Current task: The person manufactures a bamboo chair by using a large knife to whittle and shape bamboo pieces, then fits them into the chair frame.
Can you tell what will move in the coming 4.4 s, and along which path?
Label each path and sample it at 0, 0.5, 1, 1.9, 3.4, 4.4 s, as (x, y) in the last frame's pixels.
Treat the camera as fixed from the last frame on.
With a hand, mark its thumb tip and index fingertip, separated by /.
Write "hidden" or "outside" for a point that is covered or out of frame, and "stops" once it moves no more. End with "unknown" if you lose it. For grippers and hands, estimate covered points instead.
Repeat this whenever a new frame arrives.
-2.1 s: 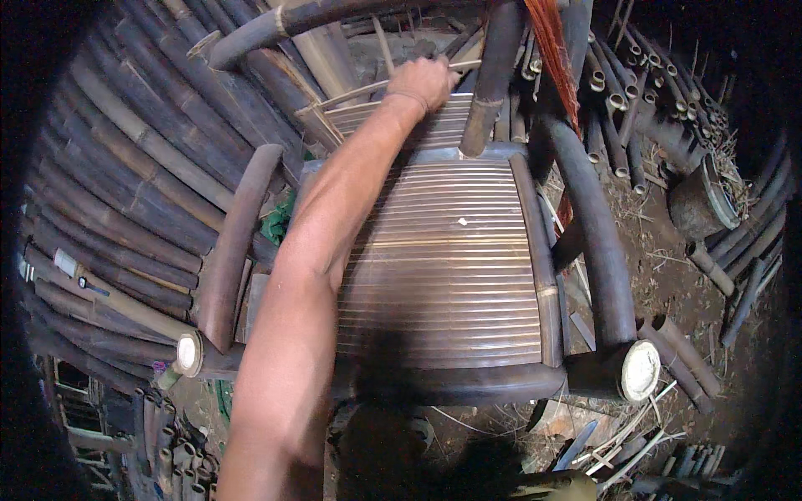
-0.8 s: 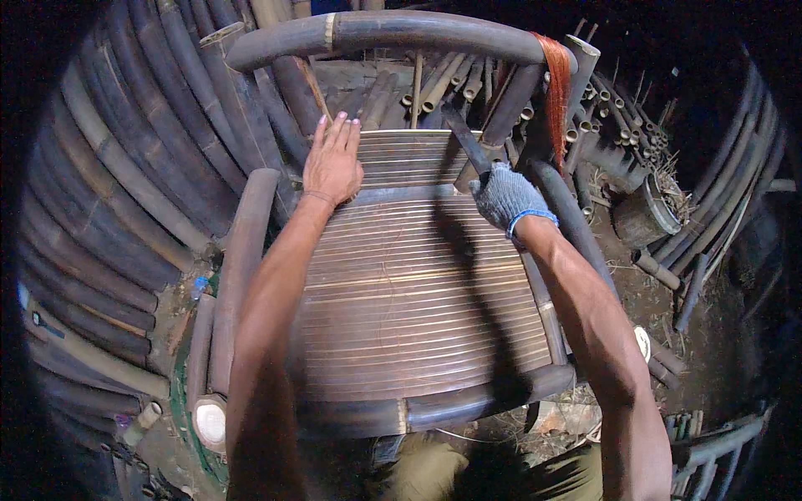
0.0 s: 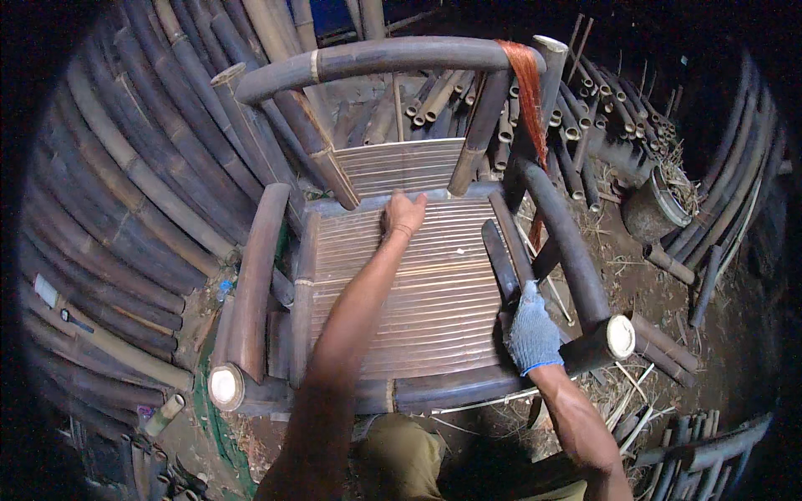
large knife with wooden handle: (504, 273) (510, 280) (516, 288) stops
thin reddish string: (415, 259) (472, 220) hidden hidden (410, 171) (407, 168)
left hand: (423, 192)/(406, 191) (474, 329)/(464, 306) (415, 165)/(401, 158) (398, 135)/(397, 121) (393, 162)/(404, 131) (400, 159)/(404, 137)
right hand: (507, 312)/(532, 291) (489, 258)/(488, 248) (614, 235)/(613, 224) (416, 125)/(420, 125) (422, 184)/(457, 178) (429, 210)/(436, 222)

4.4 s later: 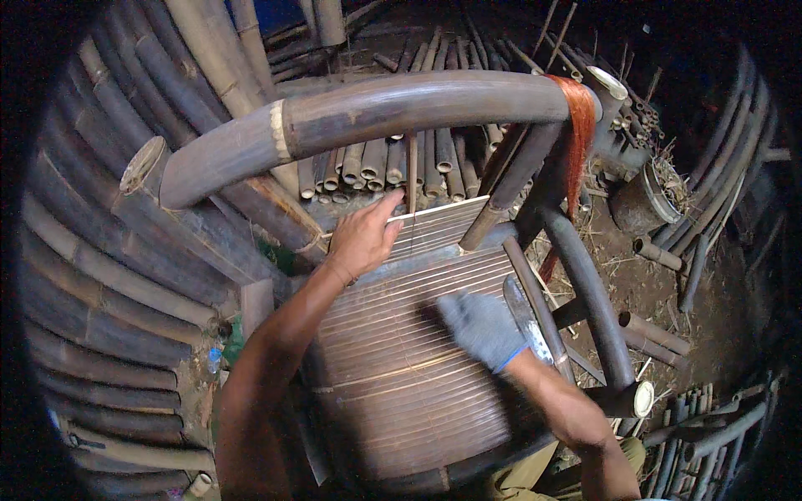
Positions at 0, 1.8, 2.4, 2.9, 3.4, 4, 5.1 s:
large knife with wooden handle: (531, 331) (665, 365) (617, 357) (627, 410) (603, 441) (616, 363) (608, 436)
flat bamboo strip with one dark side: (604, 372) (604, 372) (604, 372) (604, 372) (604, 372) (604, 372) (584, 424)
left hand: (395, 223)/(396, 190) (610, 463)/(613, 449) (518, 468)/(514, 454) (491, 426)/(493, 417) (547, 463)/(555, 450) (531, 465)/(533, 458) (593, 378)/(586, 375)
right hand: (448, 296)/(453, 302) (652, 390)/(651, 394) (612, 386)/(614, 387) (614, 432)/(616, 435) (589, 458)/(592, 463) (615, 393)/(617, 392) (587, 468)/(593, 464)

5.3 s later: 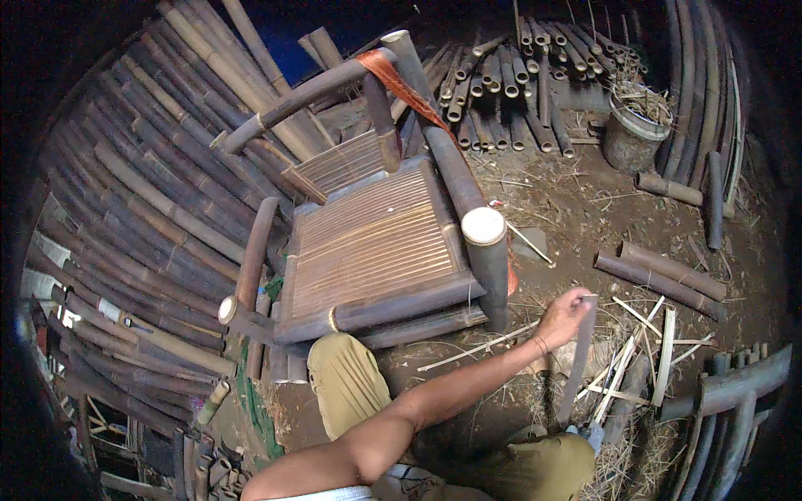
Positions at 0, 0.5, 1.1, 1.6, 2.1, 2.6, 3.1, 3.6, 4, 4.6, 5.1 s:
large knife with wooden handle: (603, 377) (628, 350) (595, 349) (603, 367) (619, 309) (604, 385) (622, 317) (536, 283) (613, 233) (586, 266) (559, 295)
flat bamboo strip with one dark side: (580, 357) (580, 343) (572, 355) (599, 364) (625, 371) (590, 352) (550, 330) (565, 263) (532, 286) (568, 317) (414, 327)
left hand: (589, 305)/(590, 297) (585, 352)/(591, 338) (581, 361)/(587, 351) (656, 337)/(671, 308) (645, 385)/(635, 364) (589, 368)/(600, 333) (531, 362)/(538, 365) (516, 352)/(523, 342) (472, 363)/(493, 344) (467, 404)/(489, 374) (485, 326)/(471, 311)
right hand: (572, 431)/(585, 425) (602, 406)/(618, 389) (578, 396)/(590, 384) (589, 390)/(595, 391) (598, 393)/(603, 391) (588, 410)/(584, 421) (617, 368)/(633, 352) (559, 330)/(586, 332) (614, 290)/(624, 298) (660, 233)/(659, 260) (519, 318)/(519, 333)

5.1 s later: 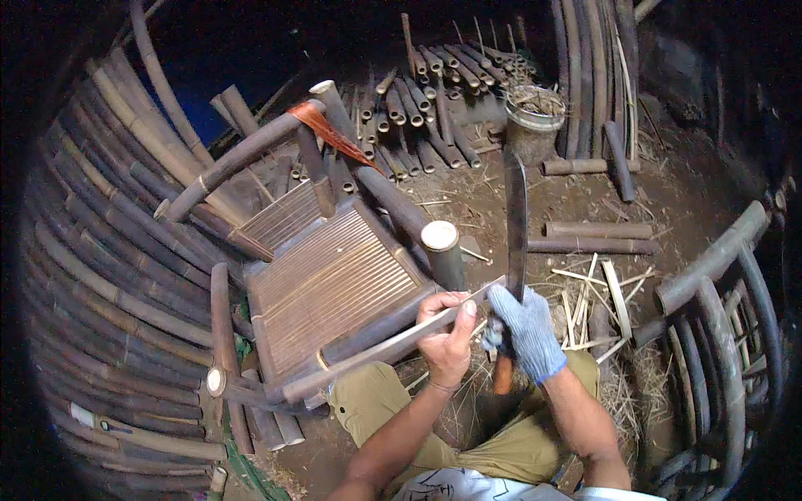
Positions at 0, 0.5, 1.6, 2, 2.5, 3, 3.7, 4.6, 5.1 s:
large knife with wooden handle: (515, 263) (461, 258) (584, 206) (599, 200) (617, 290) (567, 299) (563, 292) (549, 295) (536, 310)
flat bamboo strip with one dark side: (399, 341) (468, 253) (517, 281) (568, 241) (552, 270) (555, 306) (560, 309) (545, 300) (538, 311)
left hand: (468, 307)/(453, 300) (456, 330)/(461, 316) (486, 361)/(490, 333) (575, 262)/(563, 223) (555, 276)/(554, 263) (553, 315)/(553, 301) (558, 313)/(558, 300) (560, 239)/(551, 239) (528, 304)/(525, 326)
right hand: (493, 290)/(495, 303) (495, 287)/(515, 283) (572, 220)/(561, 227) (573, 244)/(569, 241) (615, 306)/(609, 296) (574, 348)/(574, 342) (570, 341)/(569, 338) (553, 327)/(552, 331) (549, 350)/(552, 353)

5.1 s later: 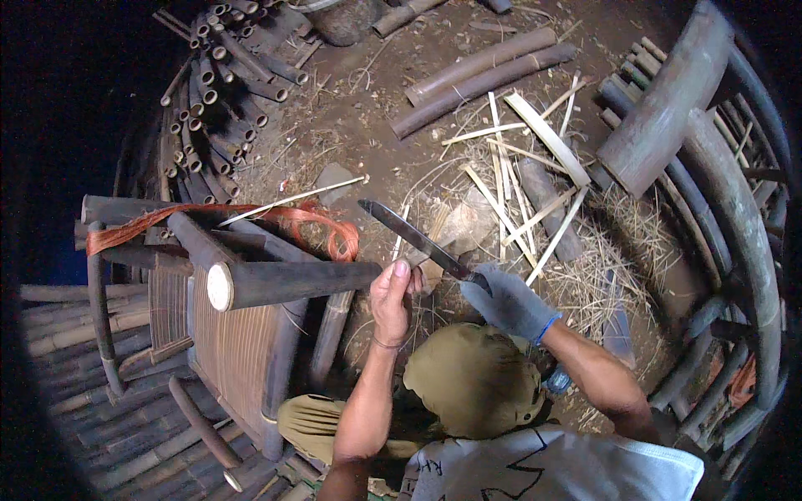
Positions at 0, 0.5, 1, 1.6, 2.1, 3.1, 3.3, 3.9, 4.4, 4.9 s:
large knife with wooden handle: (424, 244) (396, 258) (418, 244) (448, 244) (457, 238) (461, 217) (457, 213) (403, 215) (368, 286) (418, 232)
flat bamboo strip with one dark side: (419, 257) (433, 259) (429, 251) (442, 247) (431, 259) (429, 289) (444, 310) (412, 284) (388, 246) (282, 372)
left hand: (395, 261)/(413, 283) (409, 275)/(427, 283) (397, 284)/(415, 293) (399, 291)/(420, 300) (388, 303)/(407, 319) (404, 338)/(421, 339) (439, 341)/(449, 334) (410, 370)/(408, 351) (400, 343)/(408, 314) (360, 347)/(346, 340)
right hand: (467, 293)/(478, 286) (453, 294)/(469, 282) (452, 279)/(466, 271) (467, 271)/(481, 267) (477, 265)/(489, 263) (478, 247)/(484, 234) (488, 249)/(490, 236) (439, 249)/(465, 238) (413, 314)/(438, 288) (422, 284)/(437, 289)

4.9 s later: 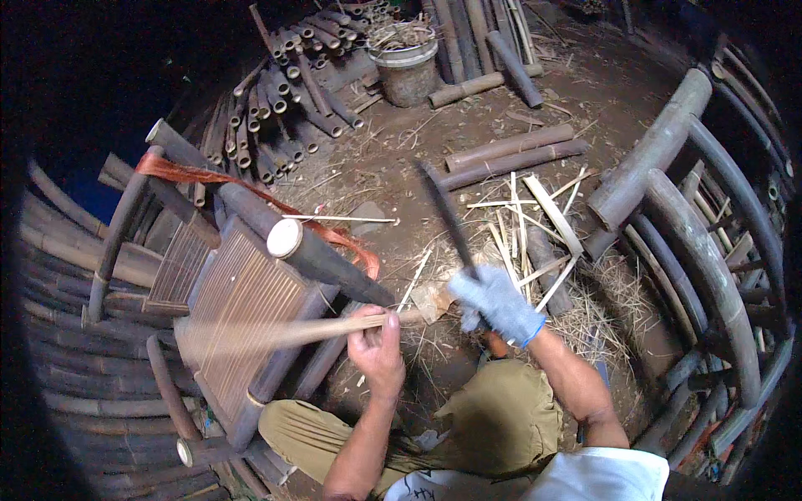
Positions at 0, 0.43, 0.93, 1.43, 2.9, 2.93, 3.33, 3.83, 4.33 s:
large knife with wooden handle: (459, 240) (490, 229) (414, 289) (411, 300) (435, 172) (429, 176) (421, 177) (416, 193) (380, 234)
flat bamboo strip with one dark side: (313, 329) (446, 333) (429, 285) (434, 293) (333, 284) (331, 285) (331, 288) (333, 293) (323, 310)
left hand: (394, 320)/(382, 314) (429, 365)/(443, 352) (418, 352)/(417, 338) (427, 342)/(428, 318) (262, 325)/(266, 315) (261, 325)/(265, 316) (266, 325)/(270, 322) (280, 320)/(285, 318) (303, 318)/(309, 315)
right hand: (456, 277)/(462, 290) (466, 261)/(467, 276) (444, 312)/(463, 299) (448, 313)/(469, 298) (437, 214)/(450, 224) (434, 220)/(448, 230) (431, 226)/(444, 238) (428, 240)/(440, 248) (409, 279)/(430, 284)

